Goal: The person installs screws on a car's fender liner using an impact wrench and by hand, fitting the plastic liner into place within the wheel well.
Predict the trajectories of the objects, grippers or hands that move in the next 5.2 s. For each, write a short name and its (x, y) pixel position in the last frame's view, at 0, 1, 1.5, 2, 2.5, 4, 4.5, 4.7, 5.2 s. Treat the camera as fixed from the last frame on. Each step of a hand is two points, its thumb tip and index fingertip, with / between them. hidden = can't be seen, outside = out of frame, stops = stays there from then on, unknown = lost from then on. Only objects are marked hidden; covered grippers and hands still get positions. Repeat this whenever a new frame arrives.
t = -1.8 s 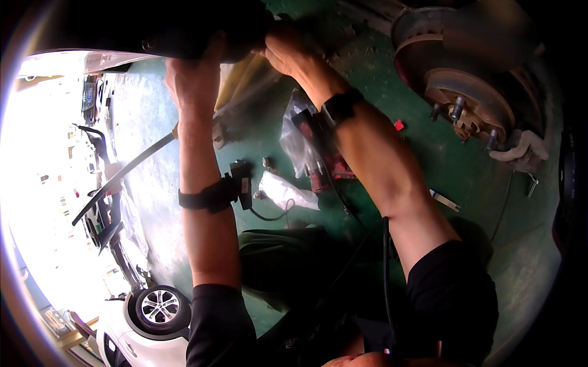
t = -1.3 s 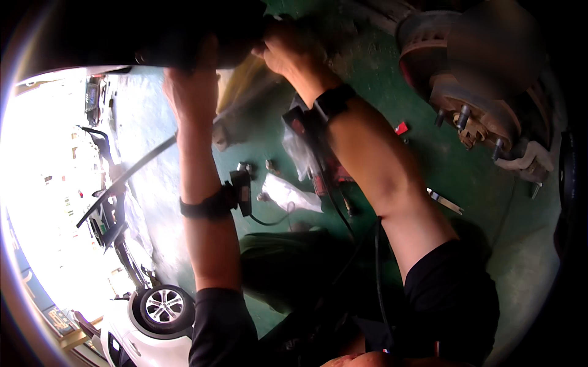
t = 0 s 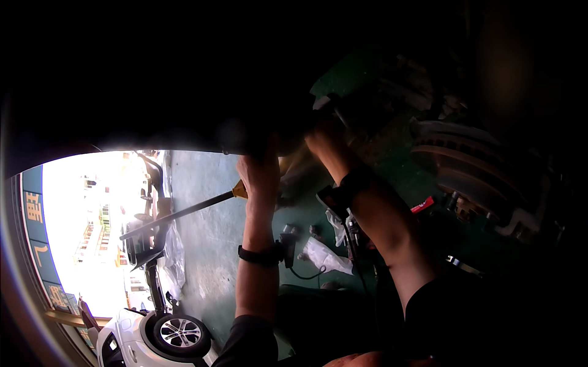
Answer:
black plastic fender liner: (276, 110) (284, 105) (288, 107) (283, 111) (285, 112) (280, 119) stops
left hand: (270, 136)/(263, 140) (275, 133)/(265, 134) (280, 139)/(273, 140) (276, 137)/(271, 148) (276, 136)/(269, 140) (275, 143)/(270, 143) (280, 137)/(276, 138) (280, 136)/(274, 136) (282, 133)/(274, 132)
right hand: (298, 118)/(309, 114) (298, 112)/(311, 107) (297, 104)/(307, 104) (312, 99)/(304, 107) (310, 111)/(304, 113) (315, 132)/(313, 130) (320, 134)/(320, 133) (302, 148)/(302, 143) (296, 152)/(295, 148)

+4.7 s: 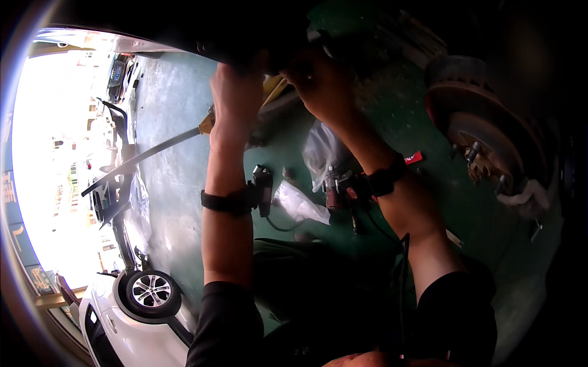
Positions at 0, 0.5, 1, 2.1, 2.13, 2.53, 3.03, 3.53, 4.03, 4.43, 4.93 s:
red cordless impact wrench: (342, 195) (342, 195) (342, 195) (342, 195) (342, 195) (342, 195) (342, 195) (342, 195) (342, 195) (366, 187) (355, 184)
yellow screwdriver bit with socket adapter: (355, 223) (355, 223) (355, 223) (355, 223) (355, 223) (355, 223) (355, 223) (355, 223) (355, 223) (355, 223) (333, 187)
black plastic fender liner: (268, 37) (263, 38) (253, 32) (230, 43) (232, 46) (249, 71) (254, 45) (258, 29) (253, 31) (248, 33) (242, 36)
left hand: (265, 53)/(255, 56) (268, 49)/(257, 51) (268, 47)/(258, 52) (268, 51)/(259, 56) (267, 51)/(258, 57) (264, 52)/(254, 55) (258, 42)/(251, 39) (251, 47)/(241, 44) (280, 68)/(258, 62) (344, 228)/(333, 228) (347, 230)/(349, 226)
right hand: (290, 69)/(291, 64) (282, 72)/(282, 68) (274, 71)/(283, 69) (280, 74)/(285, 76) (281, 76)/(286, 78) (270, 75)/(266, 76) (272, 55)/(272, 72) (365, 172)/(377, 175) (404, 205)/(407, 200) (357, 187)/(353, 169) (367, 196)/(366, 168)

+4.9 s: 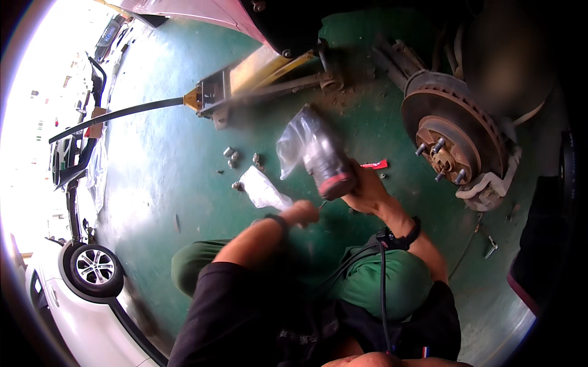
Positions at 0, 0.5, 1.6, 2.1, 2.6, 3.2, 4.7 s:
red cordless impact wrench: (331, 170) (398, 135) (351, 108) (381, 134) (382, 131) (384, 134) (373, 144)
yellow screwdriver bit with socket adapter: (311, 167) (292, 52) (302, 42) (327, 34) (322, 36) stops
left hand: (306, 225)/(309, 222) (298, 38)/(333, 46) (295, 30)/(326, 38) (322, 30)/(358, 40) (314, 27)/(359, 24) (312, 32)/(346, 24) (318, 28)/(344, 51)
right hand: (338, 185)/(341, 161) (369, 156)/(368, 132) (358, 135)/(357, 126) (364, 153)/(359, 134) (370, 156)/(360, 119) (372, 154)/(360, 132) (361, 160)/(362, 130)

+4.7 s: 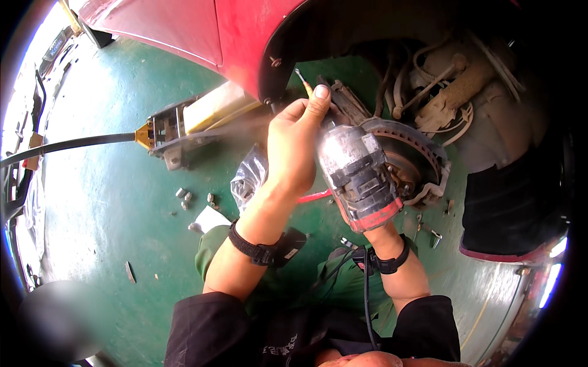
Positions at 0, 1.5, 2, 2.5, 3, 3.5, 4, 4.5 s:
red cordless impact wrench: (358, 179) (345, 153) (351, 149) (350, 150) (351, 147) (353, 147) stops
yellow screwdriver bit with socket adapter: (308, 88) (294, 82) (297, 81) (296, 82) (298, 81) stops
left hand: (320, 90)/(332, 109) (302, 87)/(329, 93) (316, 87)/(336, 88) (320, 87)/(337, 87) (323, 86)/(335, 86) (323, 82)/(333, 86) (319, 78)/(331, 87) (320, 77)/(330, 86)
right hand: (338, 191)/(333, 168) (317, 163)/(316, 143) (319, 159)/(319, 141) (311, 157)/(311, 138) (308, 160)/(310, 131) (310, 163)/(315, 127) (322, 169)/(316, 124) (309, 154)/(317, 120)

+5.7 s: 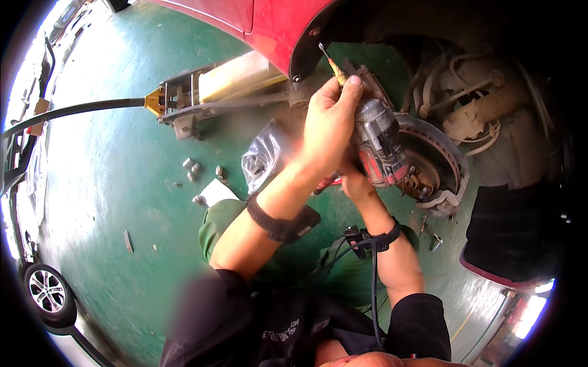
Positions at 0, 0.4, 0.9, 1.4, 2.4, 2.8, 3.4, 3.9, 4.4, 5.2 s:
red cordless impact wrench: (375, 147) (356, 153) (351, 152) (351, 147) (342, 150) (349, 147) (352, 140) (331, 157) (293, 173) (299, 199)
yellow screwdriver bit with socket adapter: (335, 69) (319, 93) (315, 95) (314, 94) (311, 95) (314, 95) (314, 93) (294, 120) (267, 161) hidden
left hand: (357, 77)/(369, 88) (334, 96)/(348, 104) (328, 99)/(339, 106) (332, 96)/(340, 103) (333, 96)/(336, 109) (336, 94)/(339, 108) (335, 87)/(339, 99) (312, 118)/(319, 130) (329, 141)/(319, 133) (314, 81)/(314, 77)
right hand: (333, 154)/(336, 123) (332, 161)/(334, 160) (327, 162)/(328, 160) (324, 158)/(326, 153) (311, 152)/(314, 133) (310, 154)/(319, 130) (326, 160)/(320, 139) (315, 165)/(314, 150) (296, 173)/(292, 175) (298, 145)/(303, 151)

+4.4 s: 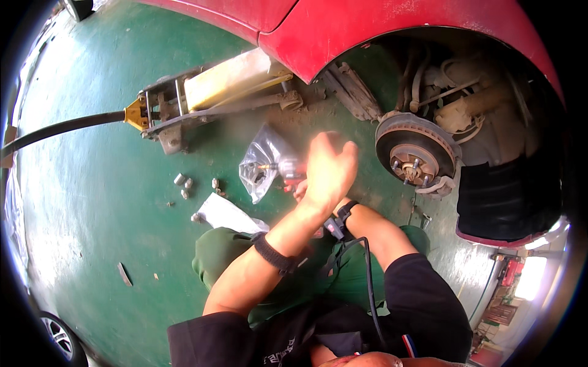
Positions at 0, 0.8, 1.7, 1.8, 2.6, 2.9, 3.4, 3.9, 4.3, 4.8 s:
red cordless impact wrench: (296, 176) (307, 201) stops
black plastic fender liner: (338, 59) (338, 59) (414, 22) (414, 23) (417, 36) (412, 21) (463, 35) (451, 21) outside outside
left hand: (345, 144)/(329, 136) (344, 88)/(339, 84) (363, 23)/(346, 5) (361, 23)/(345, 5) (374, 21)/(341, 11) (366, 13)/(328, 7) (352, 3)/outside (347, 0)/outside outside outside
right hand: (296, 175)/(291, 178) (298, 147)/(303, 154) (460, 19)/(429, 30) (458, 17)/(429, 30) (485, 50)/(477, 12) (451, 63)/(460, 17) unknown

